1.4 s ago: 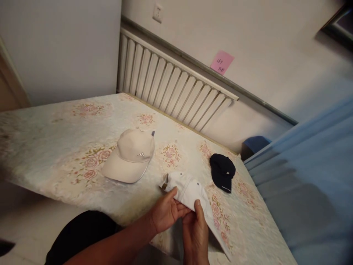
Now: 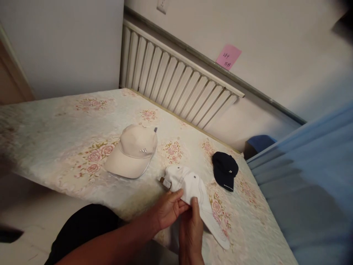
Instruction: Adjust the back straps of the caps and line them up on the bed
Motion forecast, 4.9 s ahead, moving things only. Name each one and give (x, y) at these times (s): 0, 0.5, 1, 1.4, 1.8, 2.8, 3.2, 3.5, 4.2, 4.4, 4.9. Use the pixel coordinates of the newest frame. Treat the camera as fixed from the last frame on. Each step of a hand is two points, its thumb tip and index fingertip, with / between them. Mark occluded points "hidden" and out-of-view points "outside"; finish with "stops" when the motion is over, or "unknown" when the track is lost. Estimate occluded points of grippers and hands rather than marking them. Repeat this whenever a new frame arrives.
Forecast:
left hand: (184, 190)/(188, 187) (182, 188)/(186, 189) (182, 189)/(186, 187) (182, 187)/(184, 188) (183, 189)/(185, 189) (182, 189)/(182, 187) stops
right hand: (196, 198)/(199, 189) (196, 197)/(203, 188) (194, 197)/(202, 188) (195, 197)/(202, 190) (195, 199)/(203, 190) (198, 199)/(203, 191) (199, 201)/(203, 193) stops

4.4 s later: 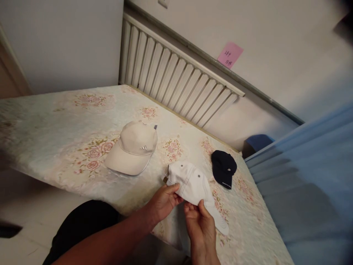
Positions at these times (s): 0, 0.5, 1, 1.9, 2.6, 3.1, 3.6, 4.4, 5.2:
left hand: (181, 185)/(181, 183) (180, 186)/(182, 184) (181, 187)/(182, 184) (176, 180)/(180, 180) (176, 179)/(181, 180) (177, 179)/(182, 179) (175, 177)/(180, 177) (175, 179)/(183, 182) (178, 191)/(180, 190)
right hand: (199, 198)/(201, 192) (199, 198)/(201, 192) (199, 199)/(203, 193) (207, 199)/(210, 193) (211, 200)/(214, 192) (207, 194)/(207, 189) (209, 192)/(209, 186) (184, 181)/(182, 179) (181, 172)/(183, 178)

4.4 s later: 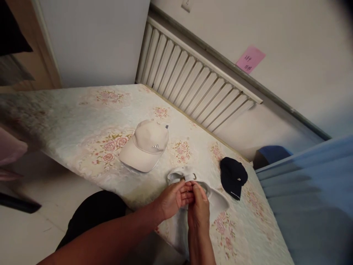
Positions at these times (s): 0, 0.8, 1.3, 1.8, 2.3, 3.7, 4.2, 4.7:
white baseball cap: (203, 188) (202, 184) (201, 180) (199, 179) (206, 181) (178, 170) (194, 172) (213, 174)
left hand: (185, 180)/(193, 185) (188, 193)/(190, 192) (179, 182)/(183, 173) (179, 180)/(180, 164) (180, 180)/(185, 167) unknown
right hand: (195, 184)/(192, 182) (192, 174)/(193, 181) (205, 174)/(204, 177) (205, 176)/(202, 180) (223, 186)/(218, 188) (179, 170)/(177, 178) (205, 170)/(199, 172) (228, 178)/(227, 174)

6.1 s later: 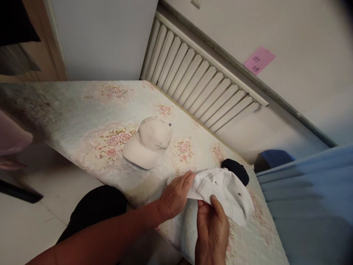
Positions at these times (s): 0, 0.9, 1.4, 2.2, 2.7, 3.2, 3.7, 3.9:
white baseball cap: (219, 190) (220, 191) (221, 195) (223, 220) (217, 221) (221, 220) (217, 219) (219, 222)
left hand: (185, 190)/(194, 174) (183, 190)/(193, 175) (179, 190)/(188, 174) (171, 200)/(174, 188) (171, 200)/(171, 186) (172, 201)/(171, 186) (172, 202)/(172, 189) (172, 201)/(172, 191)
right hand: (213, 192)/(216, 183) (218, 194)/(225, 184) (220, 198)/(227, 188) (227, 232)/(225, 214) (220, 239)/(213, 217) (221, 234)/(212, 217) (211, 237)/(207, 225) (215, 241)/(212, 226)

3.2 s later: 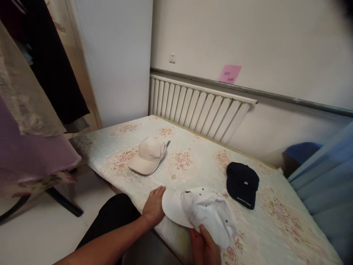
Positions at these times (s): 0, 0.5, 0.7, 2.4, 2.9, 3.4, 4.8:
right hand: (201, 223)/(197, 211) (197, 231)/(197, 223) (200, 234)/(202, 223) (203, 233)/(207, 217) unknown

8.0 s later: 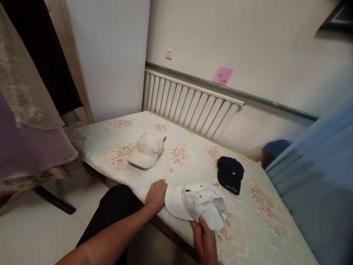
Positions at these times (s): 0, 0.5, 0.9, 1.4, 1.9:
white baseball cap: (199, 203) (199, 203) (199, 203) (198, 204) (187, 192)
left hand: (165, 191)/(167, 186) (165, 191)/(167, 186) (165, 186)/(168, 185) (174, 191)/(175, 191) (170, 200)/(171, 188)
right hand: (200, 214)/(205, 203) (200, 214)/(206, 204) (200, 214)/(206, 203) (201, 214)/(206, 204) (199, 200)/(198, 195)

